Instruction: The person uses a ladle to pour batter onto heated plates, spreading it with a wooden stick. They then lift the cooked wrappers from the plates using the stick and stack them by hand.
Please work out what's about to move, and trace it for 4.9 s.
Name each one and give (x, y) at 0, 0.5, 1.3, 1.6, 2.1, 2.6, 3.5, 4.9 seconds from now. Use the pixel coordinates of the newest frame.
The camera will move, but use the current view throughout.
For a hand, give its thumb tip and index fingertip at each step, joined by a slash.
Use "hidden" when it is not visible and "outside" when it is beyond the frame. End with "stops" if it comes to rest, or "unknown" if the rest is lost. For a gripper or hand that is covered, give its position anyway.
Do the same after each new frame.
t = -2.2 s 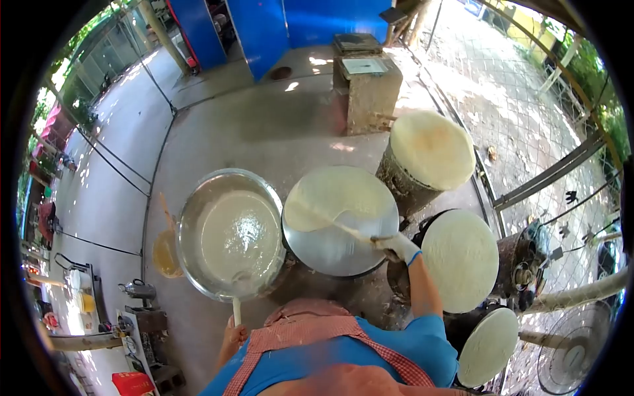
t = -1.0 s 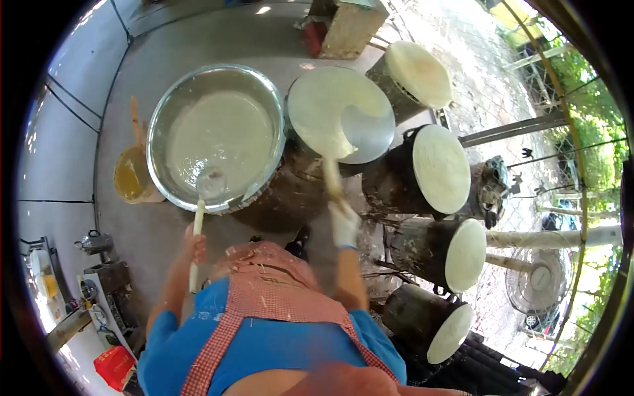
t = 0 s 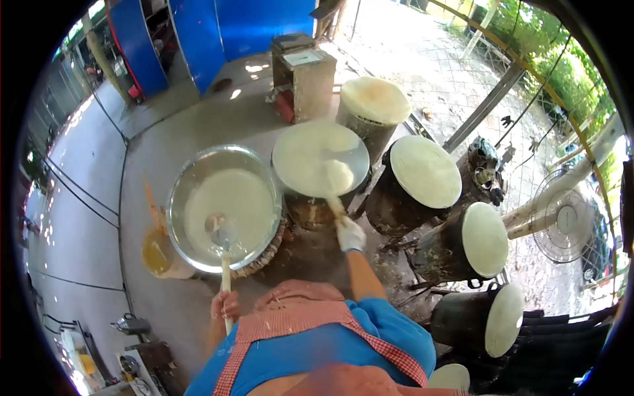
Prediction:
metal ladle with pale handle: (226, 265) (256, 254) (263, 245) (250, 246) (262, 194) (311, 173) (370, 198) (387, 185)
flat wooden spreading stick: (334, 201) (360, 164) (347, 170) (342, 164) (369, 174) (338, 191) (429, 213) (422, 205)
left hand: (224, 291)/(223, 298) (253, 271)/(249, 283) (257, 261)/(257, 273) (245, 256)/(241, 262) (261, 203)/(259, 207) (311, 171)/(308, 179) (366, 199)/(378, 200) (379, 183)/(391, 188)
right hand: (338, 220)/(342, 221) (366, 189)/(366, 193) (359, 184)/(357, 183) (354, 198)/(355, 196) (371, 187)/(373, 188) (346, 210)/(349, 211) (435, 240)/(439, 236) (419, 240)/(422, 236)

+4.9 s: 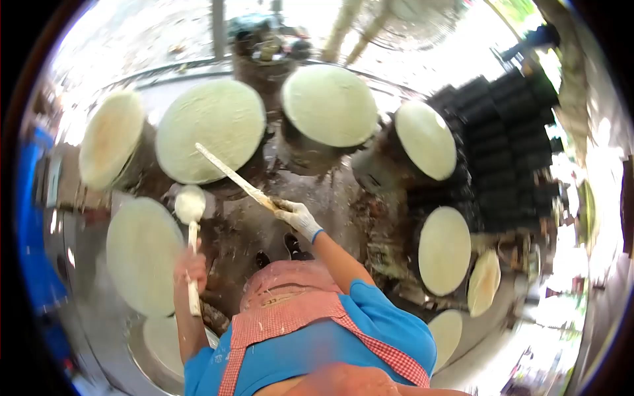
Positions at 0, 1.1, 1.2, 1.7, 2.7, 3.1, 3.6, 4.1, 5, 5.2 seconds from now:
metal ladle with pale handle: (192, 240) (285, 257) (280, 256) (291, 239) (237, 322) (210, 316) (206, 342) (225, 361) outside hidden
flat wooden spreading stick: (238, 179) (309, 151) (304, 147) (351, 53) (91, 55) (125, 64) (99, 136) (191, 348) outside hidden
thin round wrapper: (330, 106) (330, 106) (330, 106) (341, 83) (118, 93) (99, 133) (109, 139) stops
left hand: (187, 249)/(198, 238) (281, 260)/(286, 264) (277, 261)/(277, 276) (287, 246)/(293, 263) (244, 326)/(250, 332) (222, 322)/(212, 314) (216, 346)/(205, 335) (228, 359)/(234, 359) outside unknown
right hand: (276, 212)/(274, 200) (356, 170)/(357, 163) (352, 157)/(351, 144) (382, 77)/(381, 75) (96, 52)/(104, 52) (121, 98)/(121, 102) (124, 140)/(130, 139) (178, 334)/(174, 326) (181, 390)/(170, 380) outside

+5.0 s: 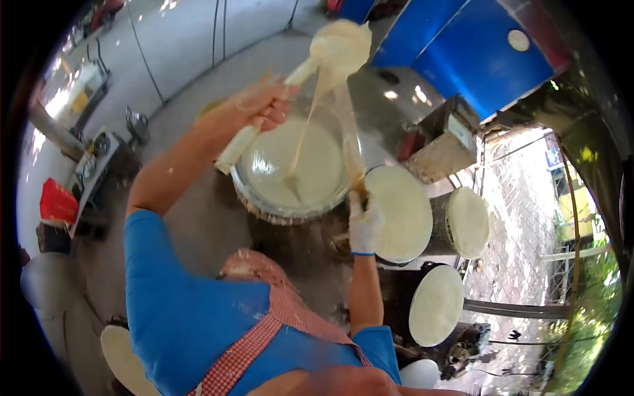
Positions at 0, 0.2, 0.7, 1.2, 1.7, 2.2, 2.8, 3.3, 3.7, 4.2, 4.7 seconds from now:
metal ladle with pale handle: (295, 79) (296, 9) (355, 184) (399, 377) (423, 388) (452, 391) (416, 358) (419, 363) (395, 359) (377, 350) (370, 348)
flat wooden spreading stick: (350, 134) (391, 89) (373, 236) outside outside outside outside (413, 393) outside outside (431, 392)
left hand: (292, 93)/(298, 86) (285, 34)/(296, 25) (336, 199)/(339, 194) (398, 373)/(398, 381) (416, 382)/(428, 386) (443, 385)/(457, 389) (406, 350)/(419, 355) (406, 370)/(416, 360) (384, 366)/(388, 357) (368, 360)/(370, 349) (361, 355)/(364, 348)
right hand: (355, 193)/(364, 191) (380, 175)/(381, 170) (357, 300)/(354, 297) outside outside outside outside outside outside outside outside

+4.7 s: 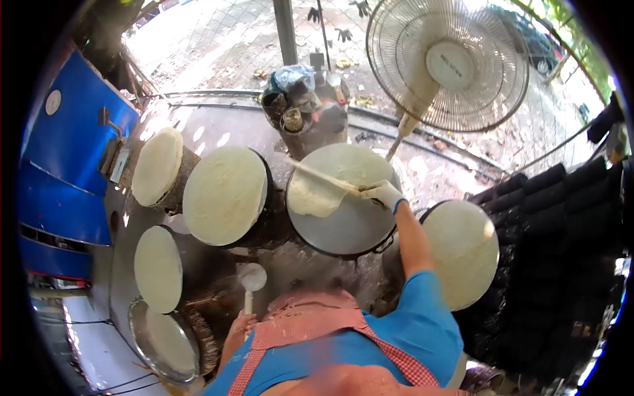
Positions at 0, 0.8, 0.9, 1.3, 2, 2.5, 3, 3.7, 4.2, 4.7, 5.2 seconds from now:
metal ladle with pale handle: (249, 302) (232, 303) (231, 300) (191, 317) (210, 314) (241, 306) (252, 309) (230, 294) (255, 245) (297, 241) (243, 284)
flat wooden spreading stick: (325, 177) (379, 266) (364, 263) (335, 273) (341, 268) (375, 237) (389, 182) (370, 230) (376, 251) (338, 251) (299, 247)
left hand: (254, 315)/(250, 308) (235, 316)/(234, 303) (232, 313)/(231, 302) (185, 340)/(193, 317) (204, 332)/(216, 320) (233, 320)/(247, 312) (247, 326)/(244, 329) (227, 306)/(220, 312) (254, 251)/(248, 259) (302, 248)/(296, 254) (243, 289)/(250, 286)
right hand: (366, 195)/(363, 190) (412, 309)/(410, 303) (369, 318)/(371, 312) (330, 306)/(338, 304) (334, 293)/(345, 292) (370, 267)/(375, 265) (397, 218)/(398, 215) (369, 261)/(372, 257) (376, 265)/(382, 264) (343, 291)/(350, 288) (317, 298)/(326, 288)

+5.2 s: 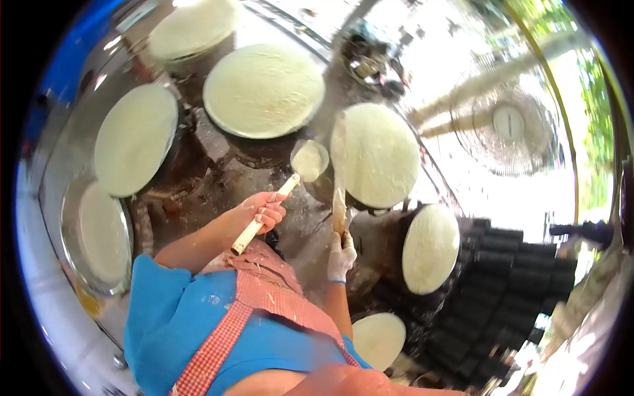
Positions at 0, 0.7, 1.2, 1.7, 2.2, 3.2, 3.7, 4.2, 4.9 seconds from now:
metal ladle with pale handle: (285, 190) (193, 245) (175, 247) (155, 233) (154, 216) (105, 245) (116, 277) (110, 263) hidden
flat wooden spreading stick: (340, 178) (220, 139) (212, 81) outside outside (163, 34) (93, 250) (107, 248) (42, 258)
thin round wrapper: (263, 90) (263, 90) (260, 90) (316, 2) outside (195, 26) stops
left hand: (281, 196)/(294, 194) (194, 249)/(187, 265) (176, 255)/(177, 257) (157, 242)/(158, 235) (159, 230)/(159, 218) (110, 254)/(107, 243) (115, 271)/(117, 273) (108, 262)/(111, 262) unknown
right hand: (337, 234)/(345, 227) (267, 171)/(276, 160) (267, 91)/(270, 90) outside outside (178, 47)/(184, 45) (88, 231)/(92, 220) (113, 247)/(119, 236) (69, 258)/(72, 252)

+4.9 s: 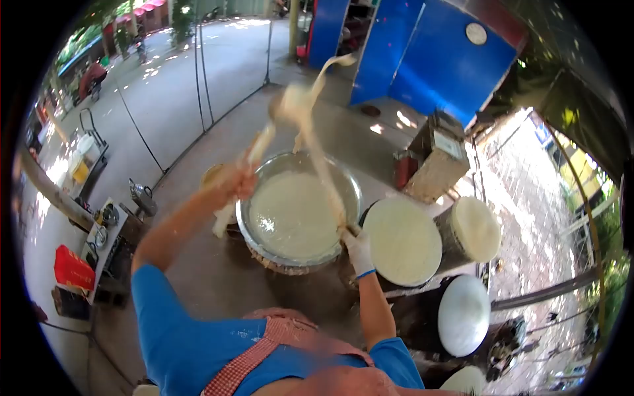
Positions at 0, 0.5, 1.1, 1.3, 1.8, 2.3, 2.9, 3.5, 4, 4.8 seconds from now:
metal ladle with pale handle: (258, 148) (264, 209) (393, 301) (455, 324) (477, 302) (478, 288) (435, 289) (430, 296) (416, 305) (400, 312)
flat wooden spreading stick: (322, 168) (310, 248) (396, 338) (444, 360) (479, 346) (477, 320) (475, 330) (487, 333) (483, 312) (481, 307)
left hand: (253, 160)/(258, 153) (259, 206)/(257, 215) (392, 298)/(393, 303) (451, 321)/(459, 330) (466, 304)/(478, 296) (462, 291)/(477, 284) (419, 292)/(435, 283) (417, 310)/(426, 294) (407, 322)/(410, 305) (393, 328)/(394, 311)
right hand: (343, 229)/(341, 226) (325, 281)/(328, 281) (393, 375)/(393, 373) outside (460, 372)/(462, 370) (465, 334)/(463, 334) (458, 346)/(458, 343) (478, 352)/(475, 350) (477, 341)/(473, 339) (483, 335)/(480, 332)

